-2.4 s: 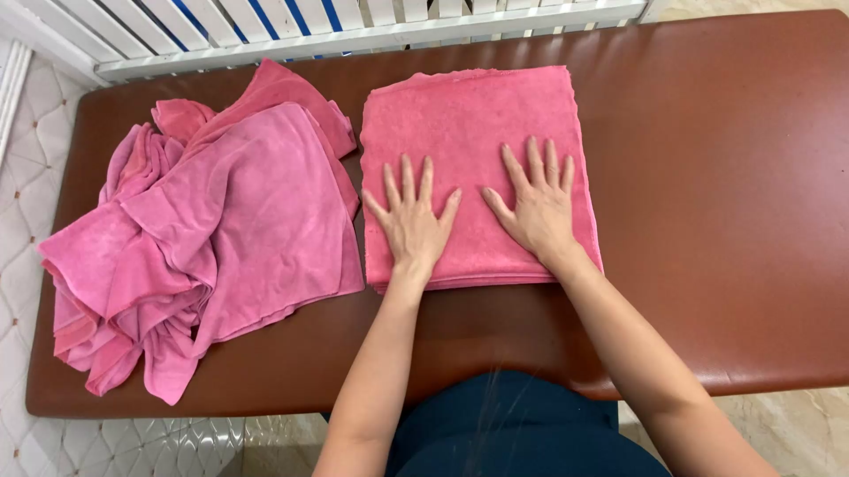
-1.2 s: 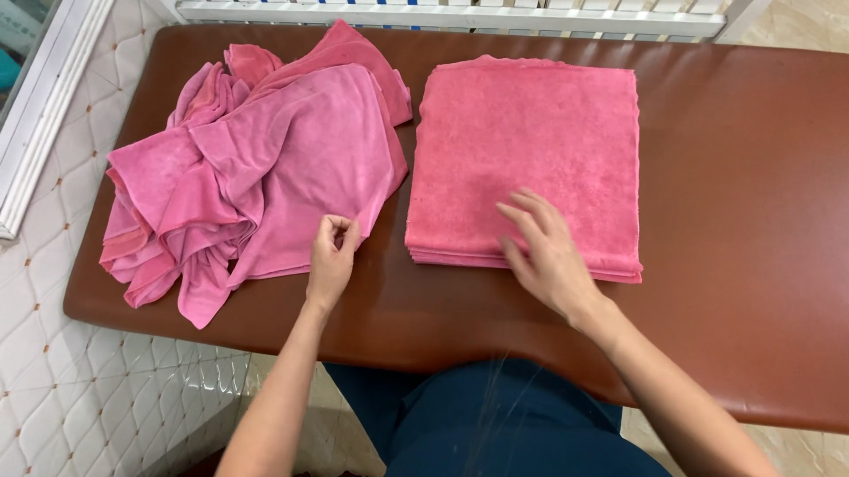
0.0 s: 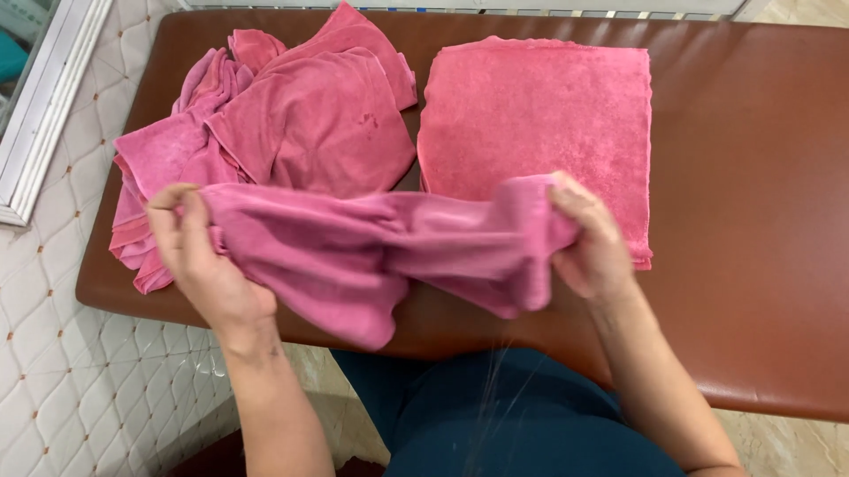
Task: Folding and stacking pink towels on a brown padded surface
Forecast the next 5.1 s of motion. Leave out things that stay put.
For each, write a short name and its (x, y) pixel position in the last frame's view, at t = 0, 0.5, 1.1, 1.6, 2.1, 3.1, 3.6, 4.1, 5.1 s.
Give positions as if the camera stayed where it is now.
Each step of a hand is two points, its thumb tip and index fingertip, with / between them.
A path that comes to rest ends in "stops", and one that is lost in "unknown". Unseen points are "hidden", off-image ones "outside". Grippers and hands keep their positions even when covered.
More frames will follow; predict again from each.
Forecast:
light pink towel: (385, 245) (481, 114) (536, 174) (545, 159) (557, 137) (558, 133) (549, 135) (627, 144) (650, 160)
left hand: (189, 199)/(194, 201) (36, 41)/(48, 67) (280, 200)/(284, 194) (472, 177)/(466, 151) (537, 182)/(535, 162) (543, 189)/(543, 179) (534, 203)/(532, 196) (461, 197)/(472, 193) (491, 165)/(479, 173)

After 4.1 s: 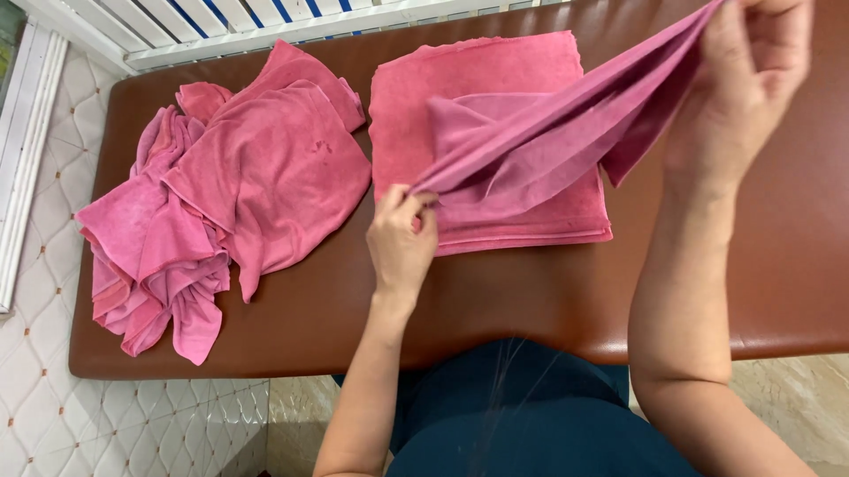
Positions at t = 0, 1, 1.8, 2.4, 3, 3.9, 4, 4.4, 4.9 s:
light pink towel: (557, 139) (585, 149) (612, 138) (550, 199) (494, 237) (488, 220) stops
left hand: (423, 209)/(433, 204) (447, 174)/(436, 183) (460, 193)/(470, 183) (344, 249)/(348, 231) (485, 198)/(480, 169) (435, 180)/(436, 187) (428, 177)/(430, 185) (415, 173)/(415, 183) (417, 174)/(415, 185)
right hand: (722, 1)/(738, 5) (790, 56)/(797, 64) outside (647, 65)/(667, 66) (472, 189)/(483, 163) (519, 215)/(514, 205) (521, 217)/(518, 207) (532, 221)/(536, 199) (529, 217)/(536, 203)

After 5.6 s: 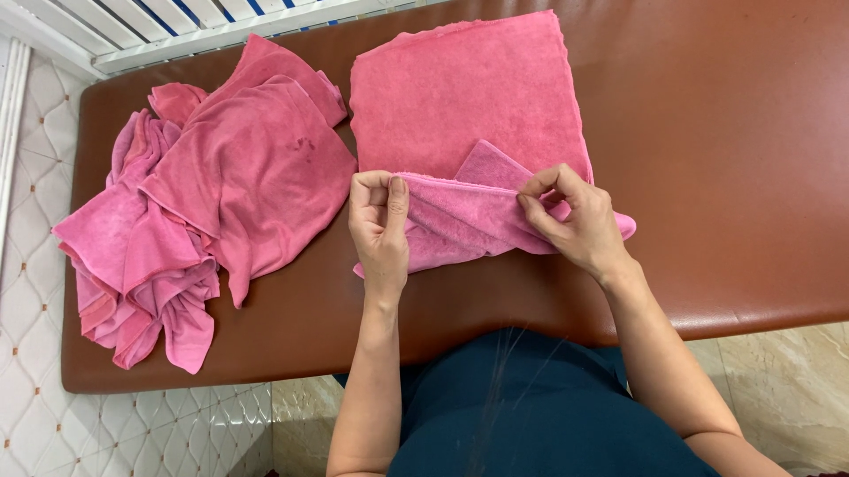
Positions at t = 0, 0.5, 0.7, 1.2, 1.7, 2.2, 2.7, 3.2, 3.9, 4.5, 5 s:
left hand: (399, 181)/(398, 189) (520, 231)/(487, 165) (491, 211)/(489, 203) (440, 201)/(441, 202) (444, 212)/(446, 219) (421, 207)/(427, 216) (424, 222)/(425, 234) (411, 225)/(414, 235) (478, 226)/(464, 231) (495, 222)/(486, 220) (484, 216)/(469, 223)
right hand: (522, 200)/(522, 194) (495, 200)/(496, 198) (497, 210)/(493, 199) (482, 216)/(482, 202) (461, 232)/(467, 216) (490, 230)/(496, 224) (492, 232)/(484, 207) (489, 235)/(489, 225) (498, 222)/(500, 196) (493, 205)/(495, 192) (501, 197)/(507, 191)

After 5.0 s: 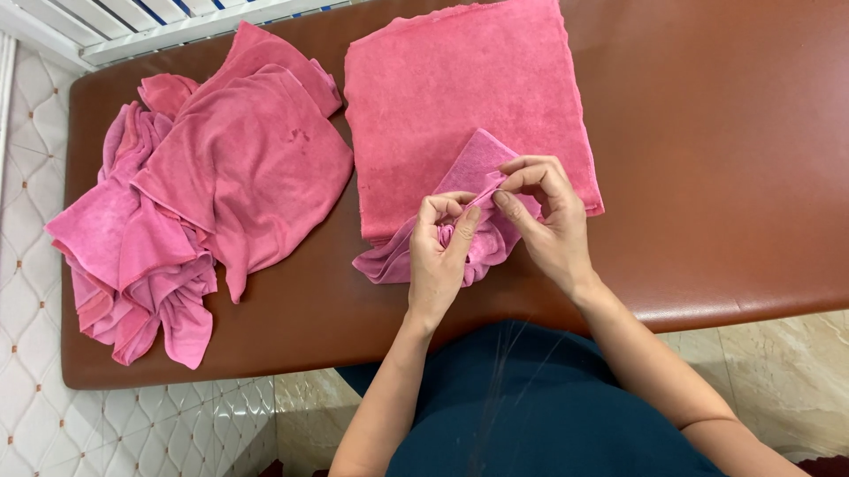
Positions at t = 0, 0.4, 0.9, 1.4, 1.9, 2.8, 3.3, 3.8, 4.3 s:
light pink towel: (475, 215) (479, 217) (474, 219) (478, 206) (483, 204) (375, 122) (431, 67) (436, 74) (459, 75)
left hand: (480, 212)/(465, 219) (482, 214)/(481, 194) (448, 200)/(447, 193) (432, 221)/(413, 214) (389, 248)/(398, 231) (61, 111)/(80, 121) (53, 10)/outside outside/(57, 26) outside
right hand: (497, 192)/(503, 186) (491, 196)/(496, 188) (501, 179)/(497, 172) (550, 117)/(545, 117) (601, 90)/(594, 89) outside unknown

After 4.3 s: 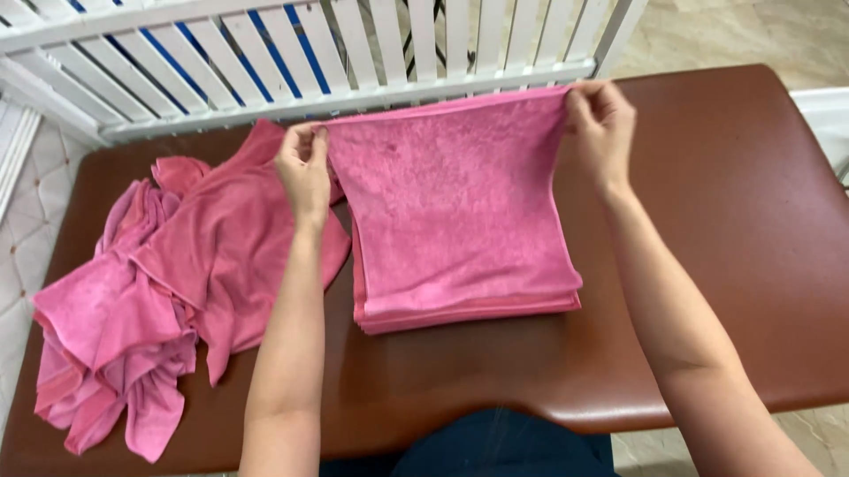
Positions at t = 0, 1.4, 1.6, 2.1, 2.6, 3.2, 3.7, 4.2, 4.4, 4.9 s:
light pink towel: (458, 199) (467, 232) (463, 240) (460, 240) (457, 239) (460, 235) stops
left hand: (321, 130)/(325, 130) (392, 337)/(380, 340) (372, 328)/(366, 333) (364, 340)/(340, 324) (353, 312)/(349, 308) (369, 252)/(354, 252) (366, 242)/(346, 237) (366, 317)/(346, 296) (377, 265)/(369, 244) (436, 254)/(405, 227)
right hand: (574, 97)/(569, 98) (582, 300)/(587, 309) (582, 301)/(587, 310) (572, 316)/(581, 327) (553, 298)/(566, 301) (434, 372)/(421, 332) (439, 372)/(421, 333) (440, 381)/(419, 340) (435, 322)/(423, 298) (449, 275)/(456, 239)

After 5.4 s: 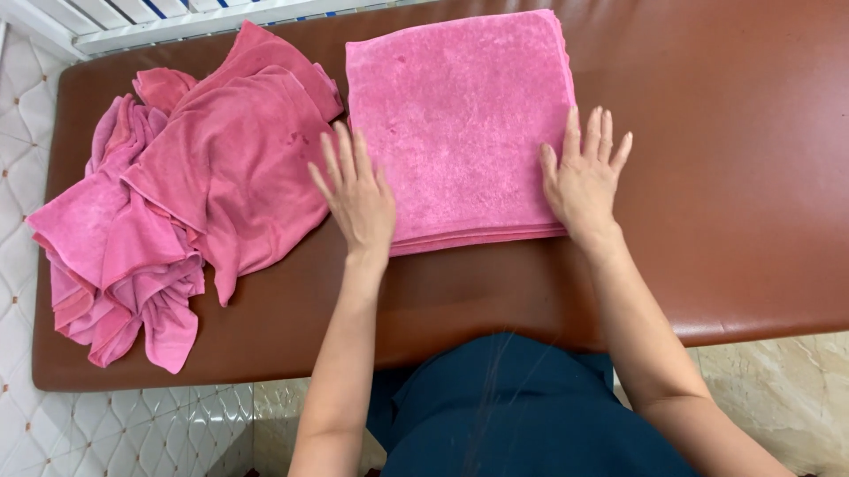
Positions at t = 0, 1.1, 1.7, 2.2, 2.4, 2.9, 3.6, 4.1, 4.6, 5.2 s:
dark coral pink towel: (241, 170) (241, 170) (241, 170) (241, 170) (241, 170) (241, 170) (241, 170) (253, 185) (305, 236) (463, 289)
left hand: (383, 164)/(363, 127) (432, 110)/(425, 75) (387, 82)/(354, 68) (446, 73)/(422, 41) (435, 73)/(400, 44) (441, 136)/(419, 107) (398, 208)/(377, 181) (309, 232)/(306, 230) (323, 237)/(335, 238) (462, 276)/(429, 210)
right hand: (541, 148)/(563, 107) (465, 107)/(473, 62) (491, 56)/(518, 23) (455, 56)/(473, 24) (489, 49)/(521, 19) (497, 107)/(536, 73) (530, 203)/(560, 163) (451, 240)/(457, 195) (381, 290)/(358, 236) (496, 215)/(463, 202)

